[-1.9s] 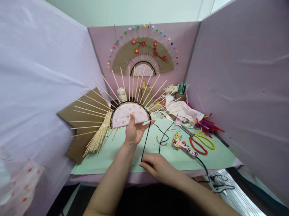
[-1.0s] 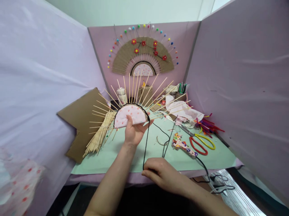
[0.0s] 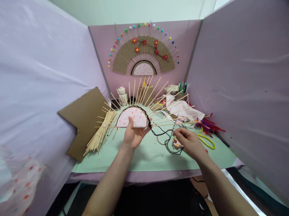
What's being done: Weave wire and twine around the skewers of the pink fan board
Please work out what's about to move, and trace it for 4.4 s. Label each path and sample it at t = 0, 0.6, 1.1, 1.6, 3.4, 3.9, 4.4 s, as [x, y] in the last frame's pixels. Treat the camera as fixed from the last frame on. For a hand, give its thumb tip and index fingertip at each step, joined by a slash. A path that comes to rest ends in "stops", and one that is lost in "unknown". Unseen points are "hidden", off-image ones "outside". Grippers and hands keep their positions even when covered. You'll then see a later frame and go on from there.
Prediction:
pink fan board with skewers: [132, 116] [130, 119] [127, 121] [129, 126] [147, 124] [145, 129] [145, 131]
black twine: [168, 133] [178, 129] [167, 134] [140, 149] hidden [164, 122] [165, 124]
left hand: [130, 116]/[140, 113] [129, 118]/[139, 116] [133, 122]/[133, 115] [138, 126]/[134, 118] [146, 123]/[158, 121] [149, 131]/[157, 130] [149, 134]/[157, 132]
right hand: [174, 132]/[174, 137] [193, 127]/[193, 133] [172, 139]/[173, 142] [133, 166]/[136, 171] unknown

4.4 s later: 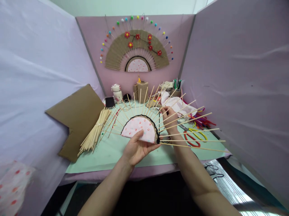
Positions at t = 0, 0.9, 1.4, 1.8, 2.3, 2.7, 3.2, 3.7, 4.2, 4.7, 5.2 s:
pink fan board with skewers: [140, 128] [136, 126] [135, 125] [134, 123] [132, 121] [130, 120] [126, 120] [123, 113] [119, 113] [122, 109] [122, 112]
black twine: [159, 120] [167, 123] [166, 125] [162, 138] [157, 146] [161, 141] [176, 133] [158, 136] [169, 134] [155, 150] [151, 151]
left hand: [144, 131]/[152, 129] [140, 129]/[145, 128] [138, 128]/[144, 127] [136, 124]/[144, 124] [136, 121]/[140, 119] [134, 120]/[138, 119] [132, 121]/[133, 119] [127, 113]/[130, 111] [126, 114]/[126, 110] [127, 111]/[128, 108] [129, 112]/[129, 110]
right hand: [162, 108]/[161, 111] [177, 112]/[177, 114] [176, 115]/[176, 117] [165, 126]/[164, 127] [154, 132]/[152, 130] [167, 128]/[167, 127] [201, 128]/[204, 128] [168, 146]/[167, 147] [190, 138]/[190, 137] [164, 141]/[161, 136] [148, 127]/[150, 123]

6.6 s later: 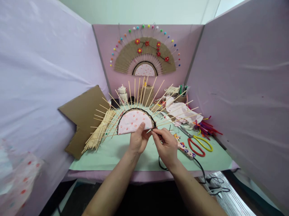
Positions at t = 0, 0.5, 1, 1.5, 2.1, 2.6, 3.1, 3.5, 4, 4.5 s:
pink fan board with skewers: [135, 121] [138, 122] [137, 122] [140, 123] [141, 124] [133, 122] [133, 123] [134, 124] [132, 124] [136, 126]
black twine: [159, 162] [160, 161] [160, 161] [160, 160] [162, 160] [170, 150] [177, 136] [177, 133] [177, 133] [160, 139]
left hand: [144, 122]/[143, 120] [149, 124]/[148, 123] [148, 124]/[146, 123] [149, 127]/[149, 128] [151, 130]/[152, 131] [144, 129]/[143, 130] [142, 129]/[141, 130] [143, 132]/[142, 132] [141, 131]/[140, 131] [145, 134]/[145, 134]
right hand: [154, 134]/[152, 132] [157, 135]/[155, 135] [159, 137]/[157, 135] [163, 133]/[161, 135] [165, 132]/[164, 133] [181, 137]/[179, 137] [201, 139]/[197, 138] [199, 132]/[198, 133] [201, 132]/[201, 132] [162, 136]/[158, 135]

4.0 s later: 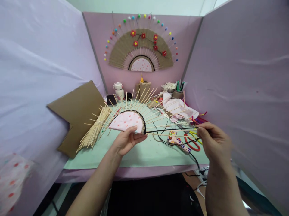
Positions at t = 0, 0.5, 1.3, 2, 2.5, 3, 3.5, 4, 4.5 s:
pink fan board with skewers: [128, 121] [132, 123] [132, 124] [135, 127] [136, 128] [132, 128] [130, 129] stops
black twine: [174, 130] [157, 136] [157, 150] [156, 152] [159, 149] [165, 138] [171, 138] [169, 137] [173, 135]
left hand: [137, 128]/[137, 128] [141, 131]/[142, 131] [143, 131]/[144, 131] [145, 135]/[147, 134] [145, 136]/[148, 135] [141, 137]/[143, 135] [137, 138]/[138, 137] [136, 136]/[137, 135] [135, 136]/[134, 134]
right hand: [198, 127]/[198, 127] [159, 132]/[155, 132] [157, 137]/[153, 134] [153, 136]/[155, 137] [156, 134]/[156, 136] [173, 130]/[175, 131] [196, 130]/[200, 130] [185, 129]/[187, 128] [193, 129]/[196, 128]

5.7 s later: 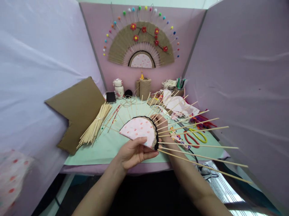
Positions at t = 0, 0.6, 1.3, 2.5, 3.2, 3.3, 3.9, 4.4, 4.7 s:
pink fan board with skewers: [140, 130] [135, 123] [136, 117] [137, 112] [142, 110] [144, 111] [136, 109] [133, 106] [135, 106]
black twine: [157, 135] [162, 142] [161, 140] [151, 128] [155, 132] [157, 133] [152, 128] [146, 123] [147, 122]
left hand: [148, 139]/[152, 137] [147, 131]/[147, 122] [144, 123]/[145, 119] [140, 118]/[140, 119] [140, 114]/[141, 118] [142, 114]/[143, 119] [144, 113]/[141, 108] [141, 109]/[138, 106] [144, 110]/[140, 107]
right hand: [152, 117]/[151, 119] [153, 120]/[149, 119] [152, 123]/[150, 120] [139, 114]/[140, 108] [145, 113]/[146, 114] [147, 112]/[148, 113] [150, 112]/[150, 110] [151, 111]/[150, 112] [150, 111]/[151, 113]

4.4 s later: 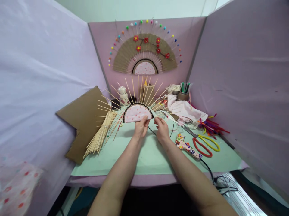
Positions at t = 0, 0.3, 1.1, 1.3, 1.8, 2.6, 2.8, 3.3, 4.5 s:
pink fan board with skewers: [138, 113] [140, 113] [141, 115] [142, 115] [143, 116] [139, 116] [139, 115] [144, 117] [145, 121]
black twine: [152, 131] [153, 130] [153, 130] [154, 131] [155, 132] [154, 131] [154, 131] [159, 135] [167, 146]
left hand: [147, 116]/[143, 113] [149, 117]/[145, 114] [149, 118]/[147, 115] [151, 119]/[149, 116] [154, 120]/[151, 117] [147, 118]/[146, 117] [148, 118]/[147, 116] [149, 123]/[149, 119] [152, 131]/[154, 125]

